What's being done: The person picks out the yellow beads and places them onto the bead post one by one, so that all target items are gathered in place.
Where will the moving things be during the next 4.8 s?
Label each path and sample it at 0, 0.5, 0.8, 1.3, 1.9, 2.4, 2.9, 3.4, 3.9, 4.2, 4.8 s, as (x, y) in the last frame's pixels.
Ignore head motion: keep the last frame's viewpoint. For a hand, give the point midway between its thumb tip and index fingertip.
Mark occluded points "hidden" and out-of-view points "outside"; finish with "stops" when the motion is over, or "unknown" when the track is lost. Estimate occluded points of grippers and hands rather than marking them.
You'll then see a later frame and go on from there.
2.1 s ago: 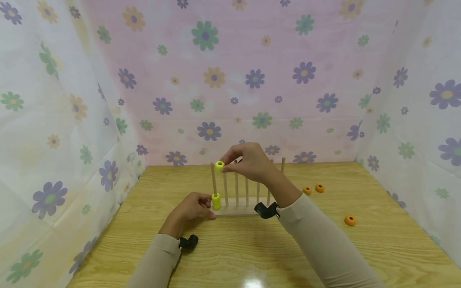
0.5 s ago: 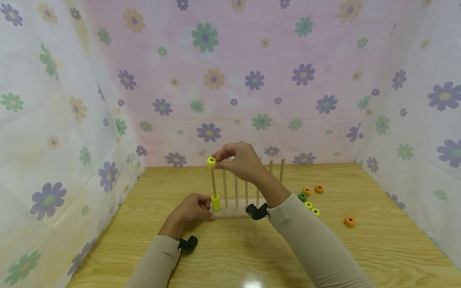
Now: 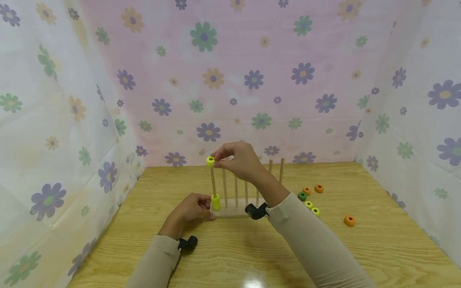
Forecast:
yellow bead: (210, 161) (215, 194) stops
right hand: (218, 164) (218, 164) (218, 164) (219, 163) (231, 169) (244, 173) (259, 180) (271, 187) (287, 191) (294, 194) (307, 196)

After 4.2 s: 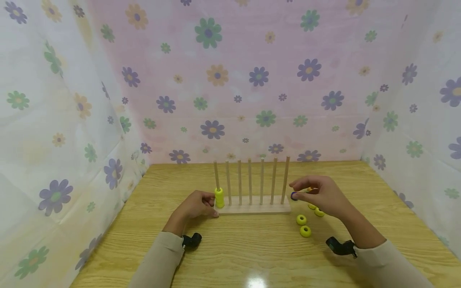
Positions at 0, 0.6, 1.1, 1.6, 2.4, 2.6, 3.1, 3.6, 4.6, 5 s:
yellow bead: (312, 206) (312, 206) (312, 206) (312, 206) (312, 204) (312, 204) (312, 203) (312, 199) (309, 190) (307, 187)
right hand: (298, 193) (312, 195) (320, 198) (322, 200) (315, 201) (315, 202) (315, 204) (316, 200) (312, 191) (311, 189)

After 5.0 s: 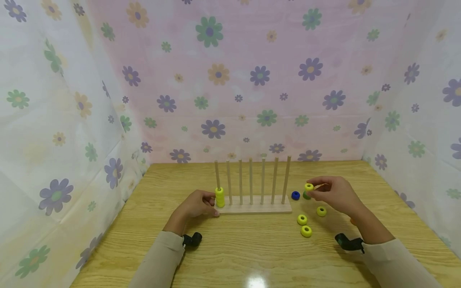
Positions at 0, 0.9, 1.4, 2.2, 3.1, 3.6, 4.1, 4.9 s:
yellow bead: (308, 187) (305, 182) (304, 172) (293, 163) (277, 158) (268, 157) (259, 157) (249, 157)
right hand: (312, 189) (309, 185) (307, 176) (298, 166) (281, 161) (271, 159) (263, 160) (253, 160)

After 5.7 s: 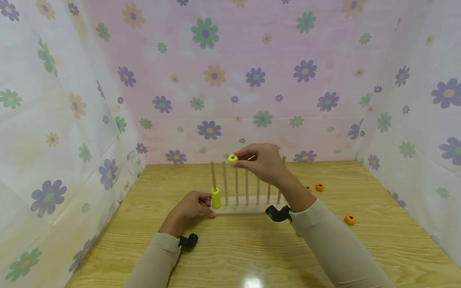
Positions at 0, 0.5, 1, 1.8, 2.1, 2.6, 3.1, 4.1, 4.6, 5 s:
yellow bead: (233, 159) (226, 159) (223, 158) (213, 159) (213, 159) (211, 159) (211, 159) (210, 161) (211, 162) (214, 179)
right hand: (237, 162) (230, 161) (227, 160) (218, 161) stops

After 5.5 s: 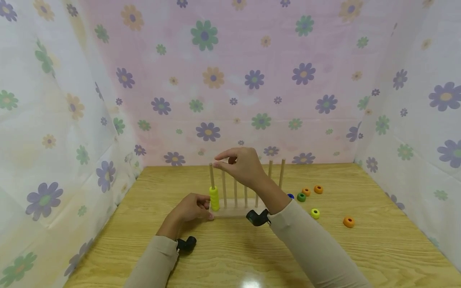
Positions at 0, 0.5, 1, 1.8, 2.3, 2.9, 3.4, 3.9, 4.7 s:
right hand: (217, 163) (230, 164) (250, 172) (273, 186) (282, 193) (292, 199) (303, 203) (312, 208) (317, 212)

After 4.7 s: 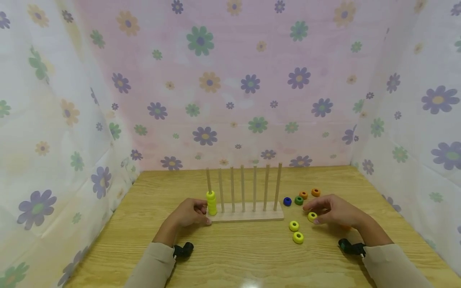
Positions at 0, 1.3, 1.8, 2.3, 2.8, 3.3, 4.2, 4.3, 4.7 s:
yellow bead: (312, 217) (311, 215) (310, 213) (307, 208) (300, 199) (298, 190) (283, 183) (281, 182) (274, 180)
right hand: (314, 215) (315, 217) (313, 213) (312, 208) (306, 200) (302, 192) (289, 185) (288, 185) (280, 182)

